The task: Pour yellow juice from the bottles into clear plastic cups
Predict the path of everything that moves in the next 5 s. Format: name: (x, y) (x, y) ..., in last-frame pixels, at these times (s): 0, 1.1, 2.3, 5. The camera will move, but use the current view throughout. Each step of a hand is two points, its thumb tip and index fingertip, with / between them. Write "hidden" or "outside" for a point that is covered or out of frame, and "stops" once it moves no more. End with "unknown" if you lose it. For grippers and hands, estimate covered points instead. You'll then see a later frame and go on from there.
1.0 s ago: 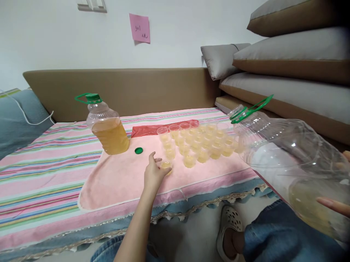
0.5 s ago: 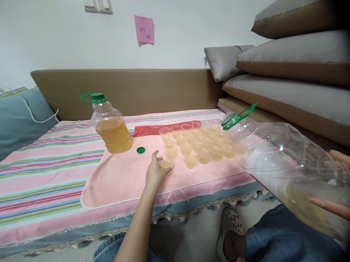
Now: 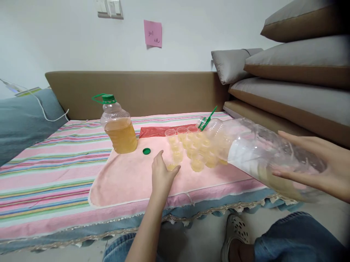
clear plastic bottle with pink label and green handle: (262, 155) (227, 136) (221, 134) hidden
left hand: (178, 165)/(165, 150) (205, 149)/(193, 145) (199, 149)/(192, 147) (268, 200)/(265, 184)
right hand: (271, 165)/(271, 133) (226, 137)/(226, 116) (217, 135)/(214, 115) unknown

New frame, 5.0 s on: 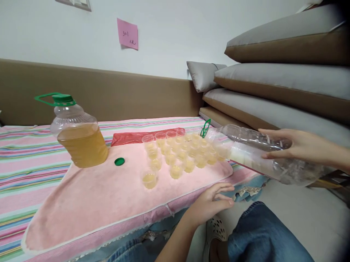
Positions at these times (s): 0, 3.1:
left hand: (239, 205)/(236, 187) (223, 184)/(208, 163)

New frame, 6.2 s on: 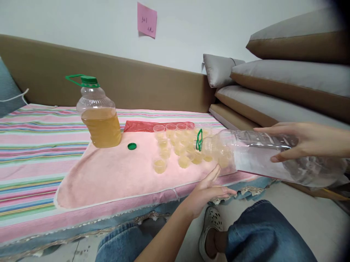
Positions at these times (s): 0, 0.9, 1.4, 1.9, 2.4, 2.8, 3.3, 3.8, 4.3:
clear plastic bottle with pink label and green handle: (268, 155) (256, 150) (256, 148) (257, 151) (254, 151) (263, 128) (301, 140) (295, 145) (268, 131)
left hand: (230, 189)/(218, 166) (215, 178)/(210, 158) (217, 179)/(210, 159) (216, 180)/(211, 157) (218, 182)/(212, 156) (218, 185)/(221, 170) (217, 181)/(220, 173) (209, 173)/(206, 174) (208, 174)/(207, 176)
right hand: (269, 155)/(253, 133) (255, 151)/(238, 132) unknown

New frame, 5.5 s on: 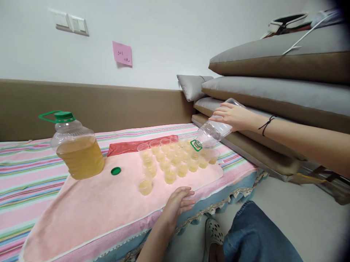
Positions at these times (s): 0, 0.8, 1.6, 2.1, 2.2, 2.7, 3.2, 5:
clear plastic bottle with pink label and green handle: (218, 128) (219, 129) (241, 157) (184, 207) (162, 209) (34, 195) (54, 196) (80, 186)
green bottle cap: (115, 171) (115, 171) (115, 171) (115, 171) (115, 171) (115, 171) (108, 169) (43, 144)
left hand: (189, 189)/(190, 190) (191, 194)/(191, 189) (195, 195)/(193, 192) (171, 253)/(169, 186) (142, 259)/(148, 189) (60, 209)/outside (63, 211)/(16, 199) (94, 198)/(36, 190)
right hand: (224, 125)/(209, 122) (226, 125)/(210, 122) (252, 164)/(249, 145) (196, 239)/(198, 196) (175, 244)/(180, 195) (109, 185)/(122, 172) (101, 171)/(113, 158) (46, 152)/(25, 151)

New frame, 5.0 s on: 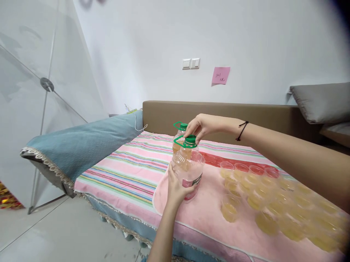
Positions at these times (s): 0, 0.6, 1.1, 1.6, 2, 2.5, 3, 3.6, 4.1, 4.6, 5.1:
clear plastic bottle with pink label and green handle: (188, 171) (178, 164) (177, 161) (177, 160) (182, 162) (184, 158) stops
green bottle cap: (190, 138) (178, 136) (179, 132) (179, 131) (184, 131) stops
left hand: (195, 184)/(170, 161) (191, 174)/(163, 165) (192, 173)/(162, 160) (191, 172)/(164, 158) (202, 170)/(173, 159) (298, 223)/(261, 184) (314, 236)/(249, 178) (319, 236)/(252, 179) (314, 232)/(252, 177) (297, 204)/(277, 186) unknown
right hand: (194, 145)/(184, 140) (175, 139)/(180, 139) (260, 214)/(270, 232) outside (328, 212)/outside (315, 223)/(317, 194) (299, 224)/(316, 193) (306, 221)/(327, 192) (301, 222)/(320, 192) (327, 218)/(324, 196) unknown

